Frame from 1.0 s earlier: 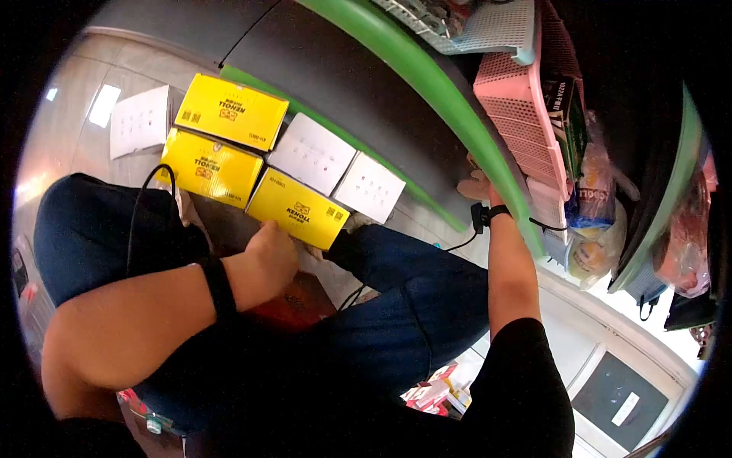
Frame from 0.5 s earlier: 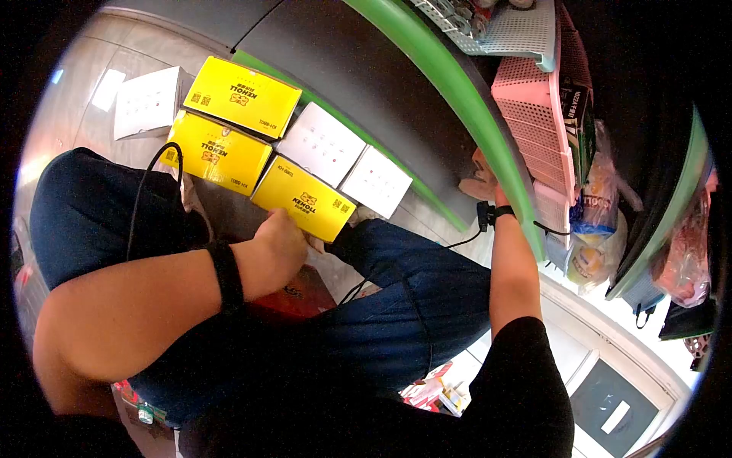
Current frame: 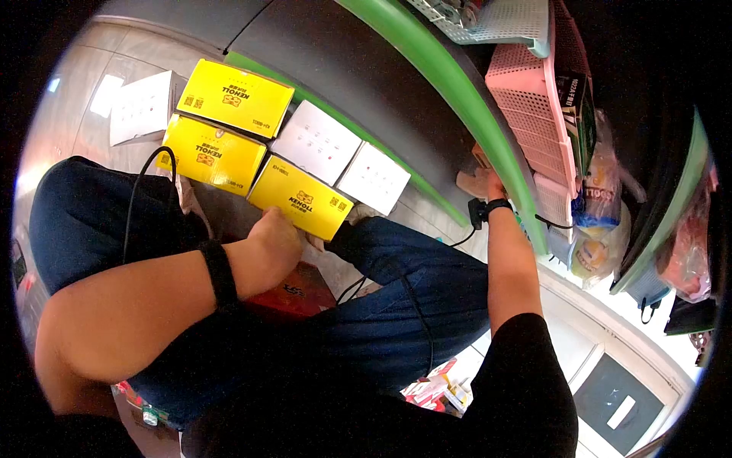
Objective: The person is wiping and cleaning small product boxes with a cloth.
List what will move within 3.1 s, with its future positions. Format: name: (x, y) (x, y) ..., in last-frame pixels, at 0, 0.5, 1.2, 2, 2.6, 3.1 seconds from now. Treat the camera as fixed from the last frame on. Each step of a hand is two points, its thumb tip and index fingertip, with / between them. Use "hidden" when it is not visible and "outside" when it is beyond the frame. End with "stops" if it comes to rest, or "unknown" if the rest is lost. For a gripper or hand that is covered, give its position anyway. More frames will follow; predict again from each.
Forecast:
pinkish-brown cleaning cloth: (472, 180) (475, 184) (479, 180) (471, 175) (461, 160) (472, 162)
right hand: (479, 169)/(484, 166) (481, 168)/(486, 166) (490, 169)/(496, 166) (479, 155)/(486, 154) (477, 143)/(475, 141) (492, 164)/(485, 155)

